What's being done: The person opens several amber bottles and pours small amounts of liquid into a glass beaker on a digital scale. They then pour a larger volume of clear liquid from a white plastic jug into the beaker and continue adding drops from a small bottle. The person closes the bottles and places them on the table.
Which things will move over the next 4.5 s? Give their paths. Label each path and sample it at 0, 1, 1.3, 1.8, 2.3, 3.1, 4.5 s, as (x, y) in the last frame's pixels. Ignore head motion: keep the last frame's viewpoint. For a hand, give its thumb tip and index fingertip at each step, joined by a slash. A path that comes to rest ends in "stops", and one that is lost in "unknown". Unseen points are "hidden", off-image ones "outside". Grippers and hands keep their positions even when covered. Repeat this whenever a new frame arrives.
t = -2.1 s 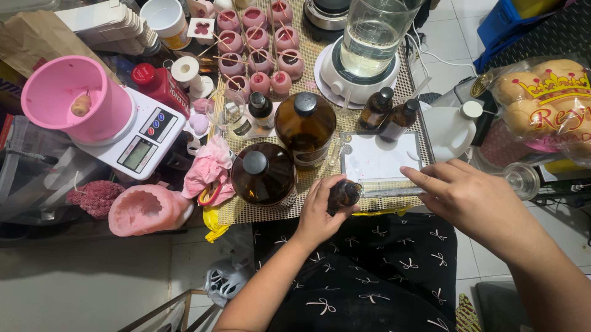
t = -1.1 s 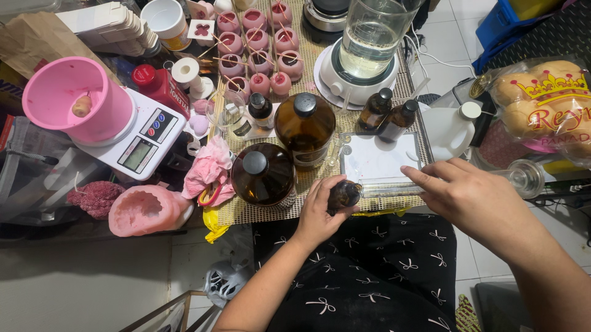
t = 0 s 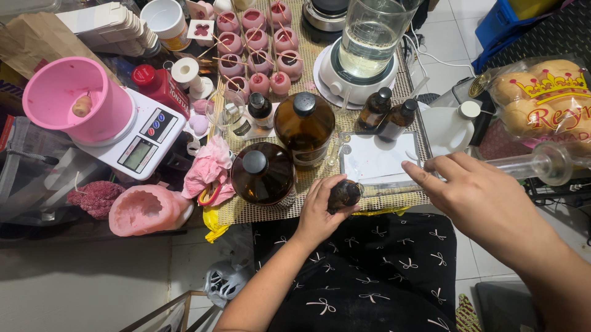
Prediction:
small amber bottle with white label: (343, 196) (332, 196) (331, 197) (332, 197) (333, 197) (366, 206) (380, 237)
clear graduated cylinder: (449, 177) (493, 75) (385, 23) (310, 42) (310, 60) (326, 64) (326, 64)
left hand: (360, 209)/(344, 176) (352, 210)/(334, 175) (351, 210)/(334, 178) (351, 211)/(335, 179) (353, 212)/(335, 179) (382, 223)/(372, 185) (387, 260)/(394, 233)
right hand: (438, 195)/(404, 160) (463, 116)/(478, 74) (374, 30)/outside (305, 55)/(316, 31) (302, 70)/(315, 40) (430, 200)/(436, 180) (414, 267)/(403, 220)

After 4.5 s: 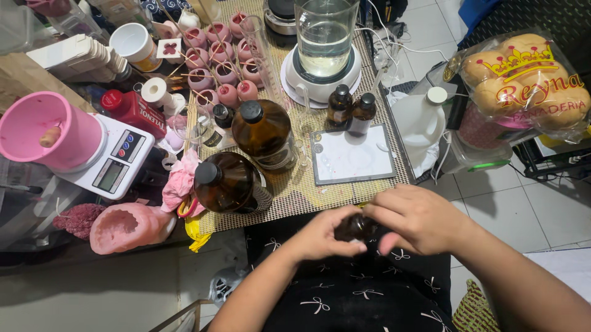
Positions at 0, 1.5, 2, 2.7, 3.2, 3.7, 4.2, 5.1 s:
small amber bottle with white label: (354, 229) (351, 208) (412, 180) (396, 229) (437, 162) (442, 153) (356, 250) (434, 163)
small black bottle cap: hidden (349, 177) (426, 146) hidden hidden hidden hidden (456, 128)
left hand: (361, 251)/(368, 223) (359, 220)/(356, 191) (333, 205)/(340, 175) (325, 200)/(331, 172) (323, 200)/(329, 173) (322, 198)/(329, 171) (317, 202)/(329, 178) (314, 199)/(328, 176)
right hand: (378, 255)/(366, 210) (348, 242)/(352, 173) (390, 219)/(429, 153) (392, 261)/(435, 181) (404, 216)/(486, 131) (392, 225)/(445, 153) (364, 269)/(366, 210) (399, 235)/(450, 164)

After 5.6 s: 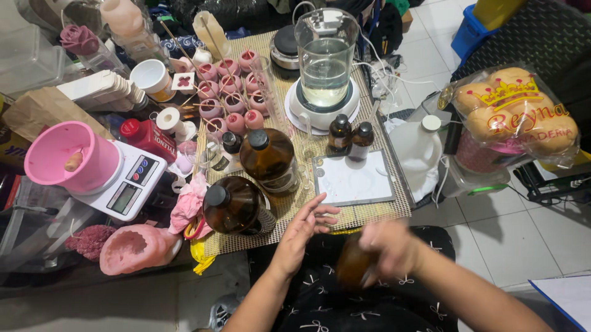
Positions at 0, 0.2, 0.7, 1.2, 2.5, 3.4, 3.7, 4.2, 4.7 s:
small amber bottle with white label: (358, 260) (403, 205) (349, 221) (353, 234) (401, 219) (393, 222) (380, 223) (388, 204) (355, 185)
small black bottle cap: (405, 168) (392, 174) (359, 190) (356, 198) hidden hidden hidden hidden (364, 157)
left hand: (311, 216)/(325, 195) (311, 216)/(323, 194) (357, 244)/(354, 213) (345, 246)/(374, 247) (316, 217)/(338, 199) (313, 216)/(334, 196) (318, 209)/(339, 190) (325, 196)/(347, 179) (359, 218)/(346, 179)
right hand: (360, 272)/(379, 212) (370, 260)/(400, 204) (340, 248)/(368, 197) (354, 267)/(378, 190) (369, 308)/(371, 260) (367, 282)/(394, 205) (369, 267)/(407, 183) (382, 245)/(411, 166) (348, 226)/(365, 170)

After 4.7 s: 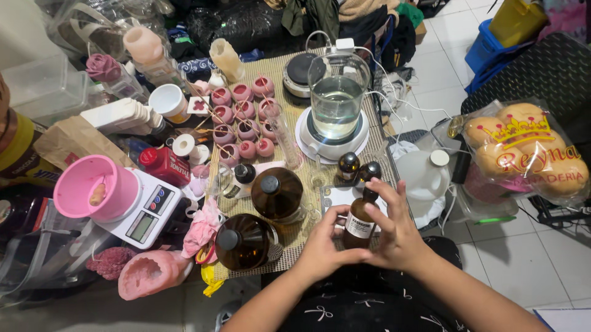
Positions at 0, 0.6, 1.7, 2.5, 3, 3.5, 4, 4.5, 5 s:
small amber bottle with white label: (360, 221) (460, 192) (362, 267) (363, 244) (418, 226) (431, 207) (363, 236) (364, 246) (471, 187)
small black bottle cap: (370, 194) (490, 163) hidden (368, 206) (370, 206) (372, 205) (373, 205) (368, 208) (500, 157)
left hand: (364, 255)/(352, 212) (332, 230)/(356, 206) (330, 227)/(356, 208) (352, 253)/(370, 238) (335, 231)/(357, 208) (330, 227)/(352, 207) (338, 239)/(353, 207) (354, 247)/(370, 223) (330, 224)/(351, 206)
right hand: (352, 259)/(370, 213) (402, 229)/(481, 179) (372, 287)/(408, 201) (354, 281)/(392, 211) (393, 267)/(455, 198) (426, 236)/(439, 182) (363, 253)/(408, 196) (362, 278)/(399, 205) (412, 234)/(490, 182)

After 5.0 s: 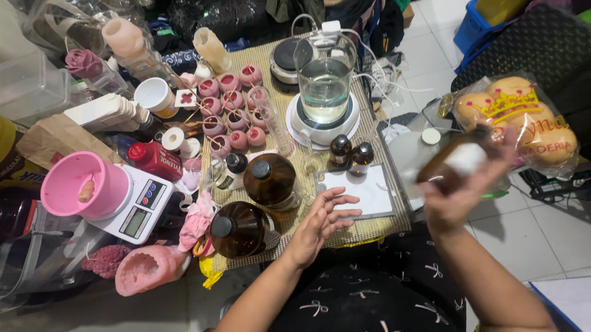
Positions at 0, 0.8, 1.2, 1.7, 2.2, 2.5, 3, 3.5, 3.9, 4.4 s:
small amber bottle with white label: (457, 163) (358, 227) (361, 240) (464, 167) (354, 203) (349, 203) (356, 250) (342, 220) (342, 220) (331, 216)
small black bottle cap: (484, 132) hidden hidden (496, 141) (359, 176) (355, 176) (355, 191) (355, 206) (354, 205) (352, 198)
left hand: (323, 209)/(343, 192) (349, 233)/(355, 203) (336, 242)/(369, 217) (322, 216)/(350, 195) (366, 239)/(354, 189) (365, 227)/(353, 186) (365, 278)/(373, 250) (362, 238)/(353, 213) (357, 241)/(351, 216) (349, 236)/(346, 215)
right hand: (403, 213)/(476, 158) (360, 237)/(391, 187) (362, 259)/(389, 184) (397, 232)/(461, 159) (355, 228)/(360, 190) (357, 205)/(356, 162) (351, 234)/(365, 226) (359, 217)/(349, 200) (369, 214)/(351, 203) (354, 205)/(355, 196)

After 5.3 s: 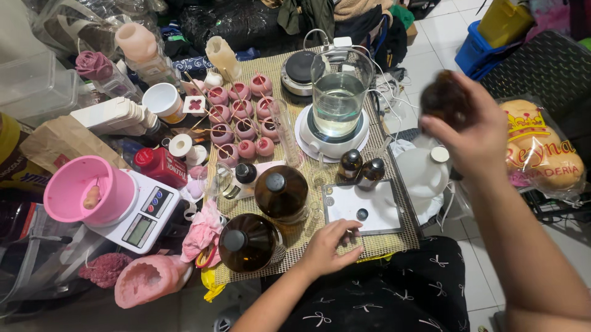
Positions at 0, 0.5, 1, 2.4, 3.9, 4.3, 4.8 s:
small amber bottle with white label: (445, 101) (393, 64) (384, 60) (352, 40) (357, 47) (363, 50) (380, 173)
left hand: (361, 249)/(361, 227) (354, 244)/(354, 226) (352, 243)/(354, 225) (349, 240)/(351, 222) (349, 240)/(350, 223) (348, 240)/(349, 222) (352, 246)/(344, 212)
right hand: (421, 126)/(442, 85) (394, 83)/(397, 54) (393, 73)/(381, 52) (348, 70)/(334, 66) (351, 73)/(338, 70) (358, 74)/(344, 70) (377, 195)/(382, 155)

